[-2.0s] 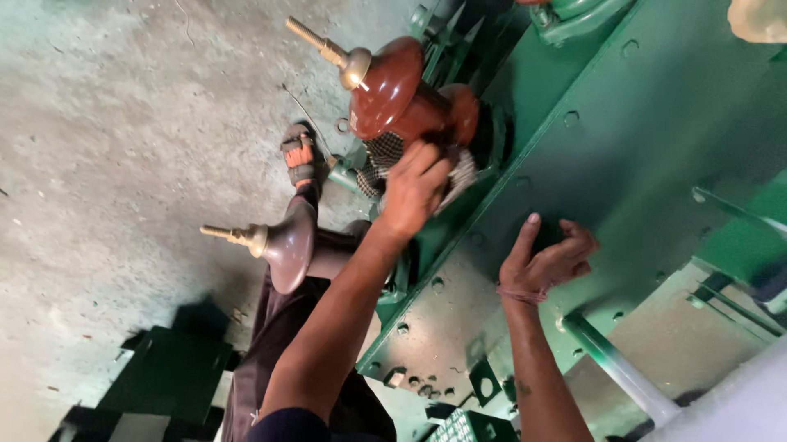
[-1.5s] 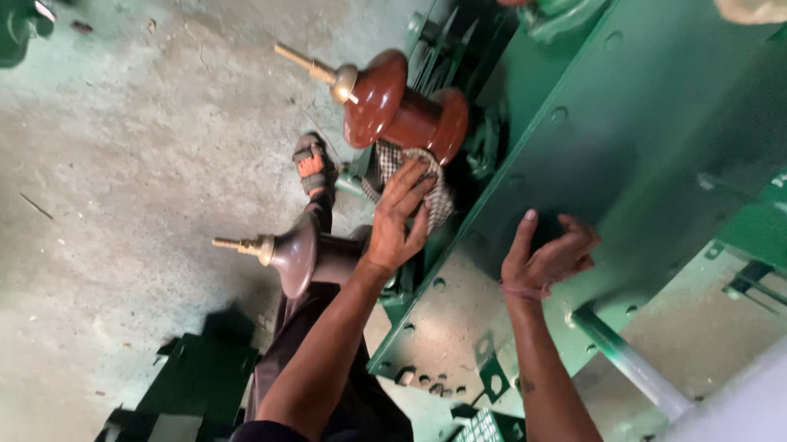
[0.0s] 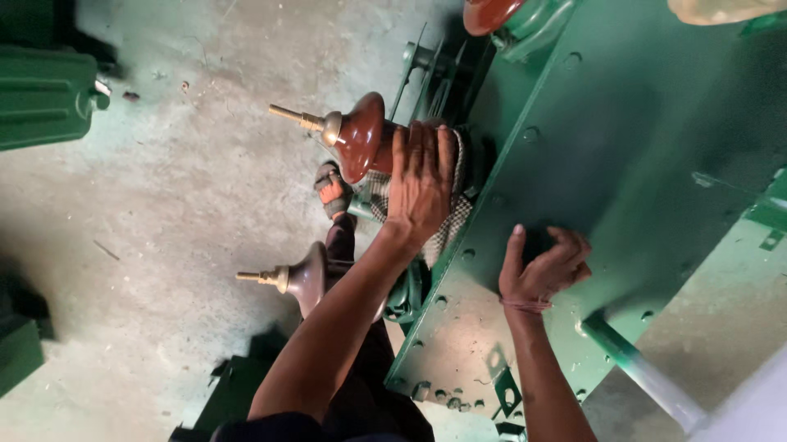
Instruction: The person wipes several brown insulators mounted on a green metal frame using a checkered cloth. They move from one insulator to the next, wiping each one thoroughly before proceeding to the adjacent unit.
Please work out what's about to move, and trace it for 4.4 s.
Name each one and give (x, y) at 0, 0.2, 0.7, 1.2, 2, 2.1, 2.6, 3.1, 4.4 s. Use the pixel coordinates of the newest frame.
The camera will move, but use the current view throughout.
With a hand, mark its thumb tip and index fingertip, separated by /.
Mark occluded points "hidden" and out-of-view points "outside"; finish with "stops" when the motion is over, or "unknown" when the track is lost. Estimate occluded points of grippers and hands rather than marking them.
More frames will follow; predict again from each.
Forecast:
black and white checkered cloth: (433, 199) (425, 193) (448, 193) (440, 183) (394, 212) (399, 210) (438, 212) (456, 126) (411, 188)
left hand: (451, 159)/(440, 120) (450, 130)/(439, 126) (453, 155)/(453, 120) (436, 181)/(444, 144) (417, 212)/(409, 192) (407, 186)/(397, 166) (423, 178)/(427, 174) (413, 131)/(417, 123) (454, 176)/(453, 146)
right hand: (518, 229)/(552, 229) (519, 231)/(552, 231) (515, 231)/(548, 230) (522, 225)/(553, 224) (541, 217)/(579, 220) (543, 218)/(580, 219) (545, 226)/(581, 229) (544, 242)/(577, 248) (540, 223)/(577, 227)

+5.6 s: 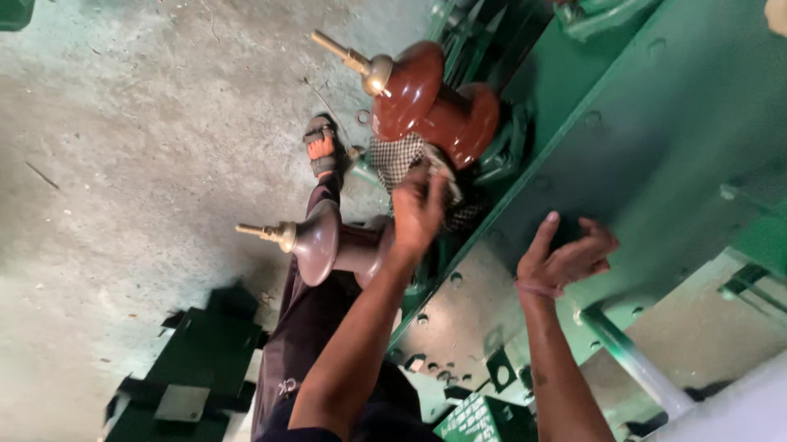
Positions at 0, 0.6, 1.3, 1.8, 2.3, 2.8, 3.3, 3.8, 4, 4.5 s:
black and white checkered cloth: (416, 169) (409, 174) (458, 157) (447, 154) (424, 186) (423, 179) (413, 192) (438, 177) (474, 140) (440, 139)
left hand: (437, 165)/(429, 153) (424, 180)/(429, 153) (482, 107)/(471, 91) (476, 93)/(461, 95) (412, 193)/(413, 164) (426, 69)/(432, 61) (407, 90)/(416, 90) (425, 144)/(445, 140) (454, 105)/(458, 121) (469, 71)/(452, 76)
right hand: (550, 215)/(582, 220) (549, 213)/(578, 220) (542, 218)/(571, 223) (527, 218)/(563, 221) (537, 218)/(569, 221) (544, 237)/(574, 243) (549, 225)/(578, 231) (536, 211)/(568, 214) (531, 207)/(563, 213) (522, 212)/(552, 218)

